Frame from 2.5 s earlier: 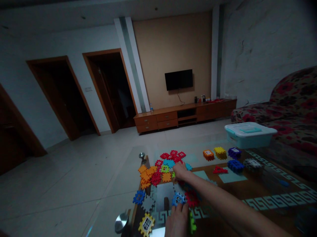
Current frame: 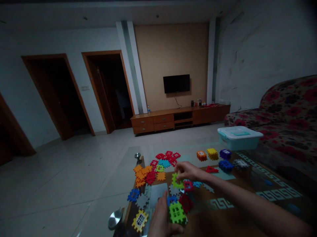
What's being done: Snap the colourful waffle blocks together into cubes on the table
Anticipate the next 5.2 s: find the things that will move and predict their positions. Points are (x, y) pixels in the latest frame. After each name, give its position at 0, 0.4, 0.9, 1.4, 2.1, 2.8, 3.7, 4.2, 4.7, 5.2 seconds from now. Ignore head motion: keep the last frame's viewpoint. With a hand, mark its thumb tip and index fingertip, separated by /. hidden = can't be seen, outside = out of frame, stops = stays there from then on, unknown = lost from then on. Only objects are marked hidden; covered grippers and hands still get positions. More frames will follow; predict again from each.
stack of green waffle blocks: (177, 213) (177, 212) (179, 213) (179, 213) (176, 216) (176, 213) (228, 197) (246, 177) (261, 173) (265, 174)
green waffle block: (159, 169) (159, 169) (160, 171) (160, 173) (172, 201) hidden hidden hidden hidden hidden
left hand: outside/(166, 193) (177, 236)/(167, 194) (177, 208)/(172, 190) (170, 203)/(167, 190) (158, 225)/(161, 199) outside/(168, 201) (228, 212)/(219, 192) (252, 188)/(241, 173) (269, 188)/(247, 168) (191, 195)/(187, 181)
right hand: (178, 180)/(175, 176) (172, 197)/(170, 193) unknown

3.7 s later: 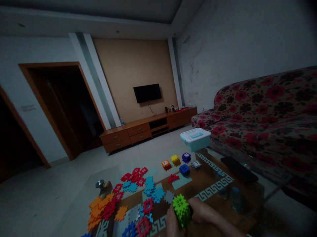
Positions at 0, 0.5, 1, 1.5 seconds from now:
stack of green waffle blocks: (182, 209) (198, 181) (209, 172) (208, 174)
left hand: (183, 226)/(177, 204) (202, 190)/(196, 177) (214, 185)/(201, 170) (150, 220)/(148, 204)
right hand: (194, 222)/(188, 218) (208, 189)/(202, 187) (220, 181)/(213, 178) (172, 198)/(166, 193)

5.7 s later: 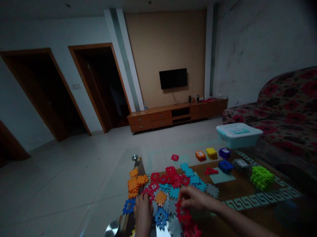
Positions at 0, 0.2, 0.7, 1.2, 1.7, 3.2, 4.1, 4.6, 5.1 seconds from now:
left hand: (146, 204)/(148, 196) (151, 205)/(151, 194) (184, 233)/(186, 218) (185, 231)/(189, 217) outside/(187, 220) (150, 203)/(148, 192) outside/(188, 214) (152, 192)/(154, 182) (151, 193)/(153, 184)
right hand: (182, 204)/(177, 202) (192, 227)/(186, 224) (200, 210)/(192, 211) unknown

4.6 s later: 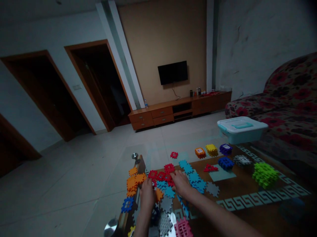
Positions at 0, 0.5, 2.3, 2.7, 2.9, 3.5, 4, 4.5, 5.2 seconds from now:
stack of red waffle blocks: (183, 229) (183, 229) (183, 229) (182, 231) (182, 230) (182, 230) (182, 230) (181, 233) (177, 219)
left hand: (149, 190)/(152, 180) (149, 191)/(151, 183) (164, 175)/(161, 174) unknown
right hand: (175, 188)/(171, 177) (184, 221)/(174, 199) (182, 193)/(176, 188) (181, 225)/(176, 221) (184, 208)/(179, 205) (177, 183)/(178, 174) (183, 184)/(179, 181) (178, 218)/(173, 217) (176, 175)/(170, 169)

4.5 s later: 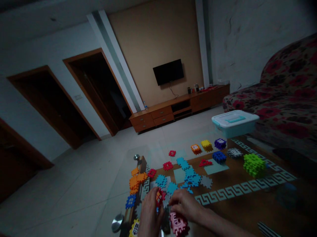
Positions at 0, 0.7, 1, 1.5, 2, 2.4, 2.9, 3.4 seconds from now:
stack of red waffle blocks: (179, 223) (176, 212) (176, 212) (173, 213) (174, 219) (180, 218) (177, 210) (177, 210)
red waffle block: (172, 153) (172, 153) (172, 153) (172, 153) (172, 153) (172, 153) (171, 153) (172, 160)
red waffle block: (152, 173) (152, 173) (154, 171) (154, 177) (156, 194) hidden hidden hidden
left hand: (158, 205)/(159, 189) (155, 184)/(157, 177) (154, 172)/(153, 171) (154, 178)/(153, 173) (154, 201)/(155, 184) (174, 228)/(175, 204) (168, 172)/(166, 166) (167, 174)/(165, 162)
right hand: (173, 210)/(169, 209) (173, 173)/(168, 168) (171, 172)/(166, 169) (173, 227)/(163, 201) (178, 236)/(164, 207) (193, 216)/(177, 189) (174, 158)/(173, 153) (173, 161)/(171, 156)

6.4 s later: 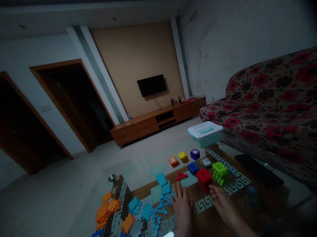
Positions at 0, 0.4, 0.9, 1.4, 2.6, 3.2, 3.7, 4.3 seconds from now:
stack of light blue waffle blocks: (161, 179) (161, 179) (157, 184) (163, 209) (163, 230) (169, 228) (168, 231) (166, 227)
left hand: (186, 202)/(185, 187) (152, 219)/(157, 206) (137, 216)/(136, 207) (133, 221)/(136, 211) outside/(161, 222) outside/(166, 218) (131, 215)/(130, 205) (127, 218)/(128, 211)
right hand: (212, 203)/(200, 190) (176, 200)/(167, 197) (159, 191)/(155, 183) (171, 222)/(162, 205) (171, 210)/(161, 201) (168, 209)/(161, 205) (150, 204)/(142, 196) (166, 233)/(151, 220)

